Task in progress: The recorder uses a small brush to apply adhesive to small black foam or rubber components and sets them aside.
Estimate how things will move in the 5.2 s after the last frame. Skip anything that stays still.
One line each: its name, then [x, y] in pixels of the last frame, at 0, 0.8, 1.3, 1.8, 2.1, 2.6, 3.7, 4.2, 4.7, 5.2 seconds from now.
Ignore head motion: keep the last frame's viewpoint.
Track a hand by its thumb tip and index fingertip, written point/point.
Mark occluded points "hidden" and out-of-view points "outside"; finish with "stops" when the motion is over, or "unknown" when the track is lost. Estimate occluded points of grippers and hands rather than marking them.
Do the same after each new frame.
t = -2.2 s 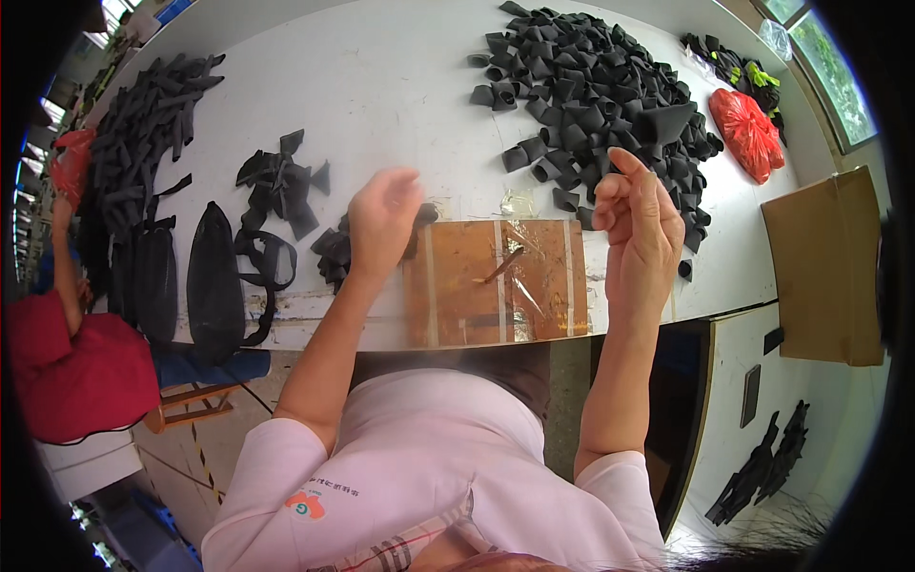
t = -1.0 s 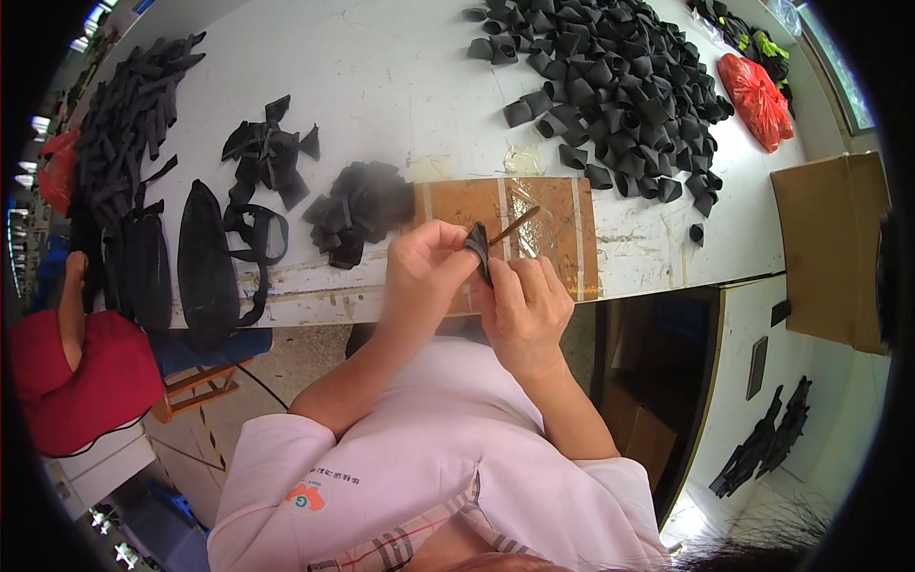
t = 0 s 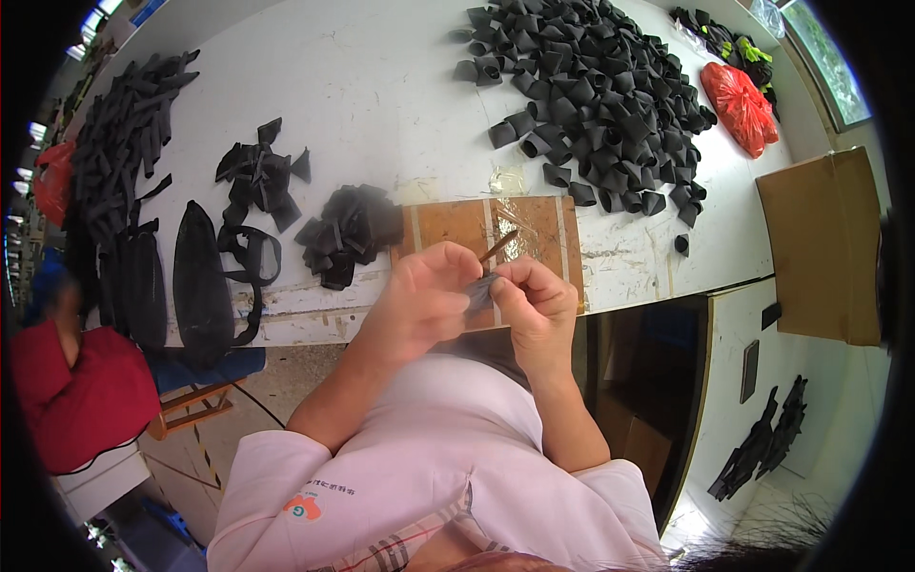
small black fabric piece: [480, 293] [500, 246] [481, 235] [493, 247] [667, 137] hidden hidden hidden hidden hidden
small black fabric piece: hidden hidden hidden hidden [387, 224] [389, 224] [436, 260] [438, 280] [464, 297] [496, 240]
left hand: [463, 298]/[469, 272] [485, 223]/[484, 183] [422, 212]/[437, 210] [470, 240]/[466, 235] [453, 266]/[449, 261] [390, 224]/[385, 221] [432, 287]/[430, 279] [448, 294]/[445, 288] [462, 293]/[465, 276] [464, 231]/[475, 217]
right hand: [497, 279]/[497, 279] [520, 219]/[512, 232] [500, 251]/[513, 235] [500, 255]/[511, 250] [625, 185]/[602, 182] [469, 290]/[465, 300] [456, 259]/[450, 262] [459, 297]/[464, 283] [488, 282]/[487, 283] [530, 205]/[524, 237]

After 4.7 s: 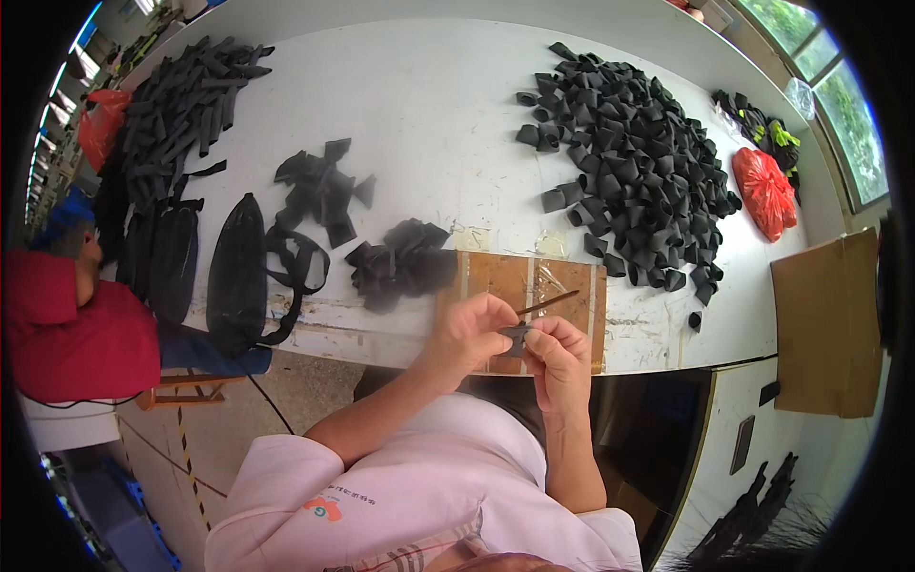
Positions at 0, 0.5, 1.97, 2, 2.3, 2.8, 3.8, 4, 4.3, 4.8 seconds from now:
small black fabric piece: [515, 340] [564, 296] hidden hidden hidden hidden hidden hidden hidden hidden
small black fabric piece: hidden hidden [447, 262] [447, 262] [452, 258] [477, 305] [490, 315] [490, 312] [502, 342] [552, 318]
left hand: [507, 337]/[512, 323] [529, 283]/[541, 273] [457, 284]/[448, 267] [459, 283]/[448, 266] [447, 275]/[445, 270] [454, 306]/[458, 294] [480, 320]/[479, 317] [480, 318]/[482, 309] [489, 341]/[497, 320] [528, 301]/[542, 282]
right hand: [531, 332]/[530, 333] [587, 271]/[576, 297] [575, 305]/[559, 312] [556, 317]/[542, 325] [502, 337]/[495, 349] [485, 304]/[475, 306] [493, 330]/[498, 320] [498, 331]/[502, 321] [516, 336]/[516, 334] [586, 297]/[570, 318]

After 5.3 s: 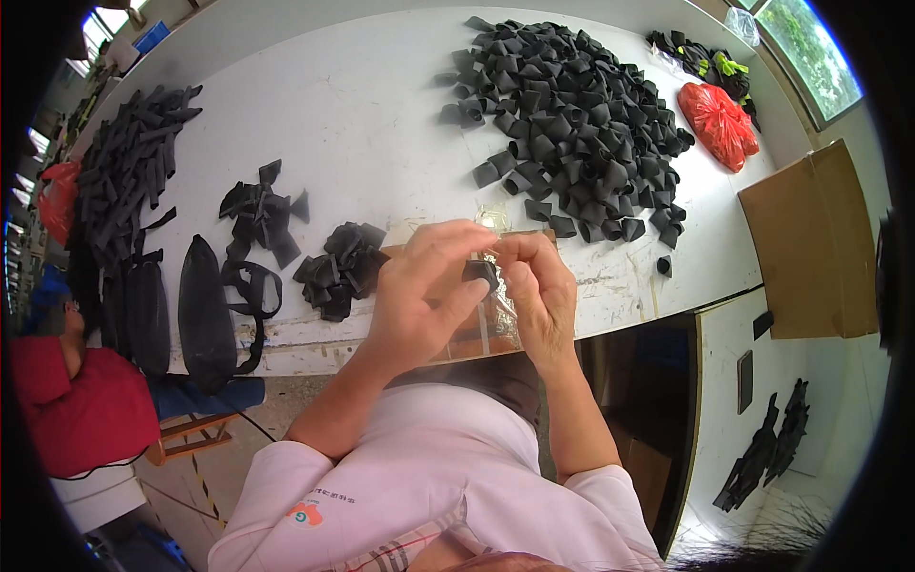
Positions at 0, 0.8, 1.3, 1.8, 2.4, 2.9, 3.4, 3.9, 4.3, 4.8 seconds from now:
small black fabric piece: [480, 275] [463, 267] [474, 298] [453, 321] [456, 325] [478, 352] [469, 376] hidden hidden hidden
small black fabric piece: hidden [427, 312] [427, 312] [427, 312] [427, 312] [427, 312] [427, 312] [432, 318] [465, 328] [464, 328]
left hand: [471, 268]/[480, 236] [431, 266]/[437, 248] [452, 319]/[448, 313] [436, 295]/[435, 291] [444, 312]/[446, 308] [461, 352]/[469, 340] [464, 353]/[464, 369] [412, 309]/[405, 304] [442, 316]/[443, 309] [457, 333]/[457, 330]
right hand: [495, 270]/[498, 258] [490, 282]/[500, 281] [485, 316]/[470, 338] [496, 302]/[487, 312] [468, 315]/[466, 305] [488, 328]/[484, 335] [481, 367]/[479, 367] [571, 226]/[571, 213] [465, 315]/[462, 321] [472, 308]/[463, 318]

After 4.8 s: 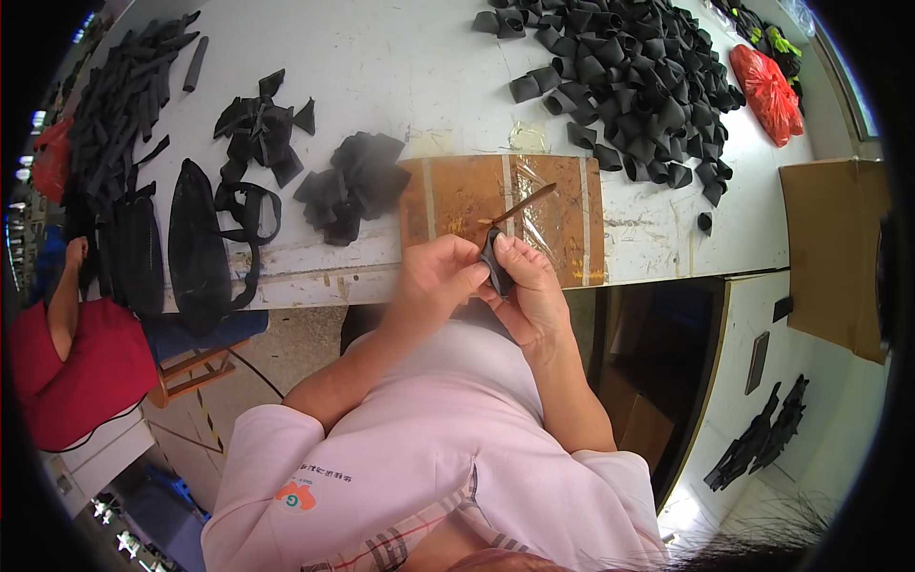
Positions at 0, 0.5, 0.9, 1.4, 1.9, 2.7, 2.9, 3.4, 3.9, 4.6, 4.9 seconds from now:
small black fabric piece: [495, 262] [485, 240] [498, 254] [517, 212] [530, 202] [607, 206] [542, 225] [519, 245] [642, 84] hidden hidden
small black fabric piece: hidden hidden hidden hidden hidden hidden hidden hidden [400, 177] [473, 223] [467, 227]
left hand: [485, 267]/[485, 263] [477, 249]/[476, 244] [481, 249]/[484, 233] [493, 183]/[510, 172] [512, 190]/[518, 179] [484, 210]/[481, 168] [515, 265]/[505, 219] [491, 257]/[487, 255] [420, 183]/[401, 172] [434, 210]/[433, 201] [457, 218]/[458, 224]
right hand: [504, 238]/[493, 248] [495, 256]/[498, 246] [517, 257]/[514, 258] [546, 173]/[542, 211] [511, 224]/[539, 184] [593, 229]/[584, 228] [561, 245]/[539, 258] [508, 269]/[526, 257] [661, 146]/[658, 135] [468, 242]/[482, 245] [475, 254]/[484, 251]

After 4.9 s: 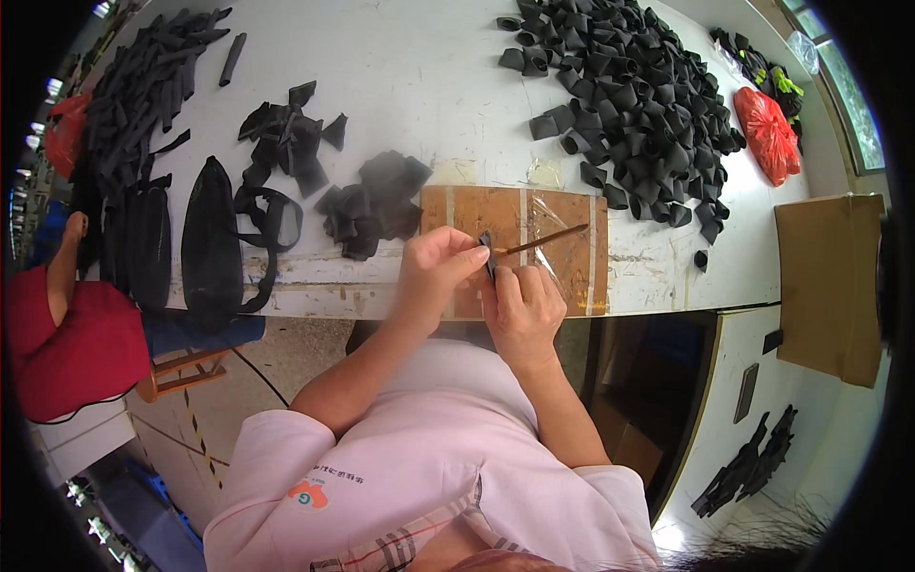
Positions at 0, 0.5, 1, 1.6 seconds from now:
small black fabric piece: [488, 255] [496, 253] [503, 250] [525, 274]
left hand: [481, 246]/[480, 252] [483, 264]/[483, 262] [485, 262]/[488, 259] [497, 258]/[505, 243]
right hand: [492, 280]/[501, 278] [498, 280]/[505, 263] [503, 267]/[511, 258] [550, 268]/[539, 289]

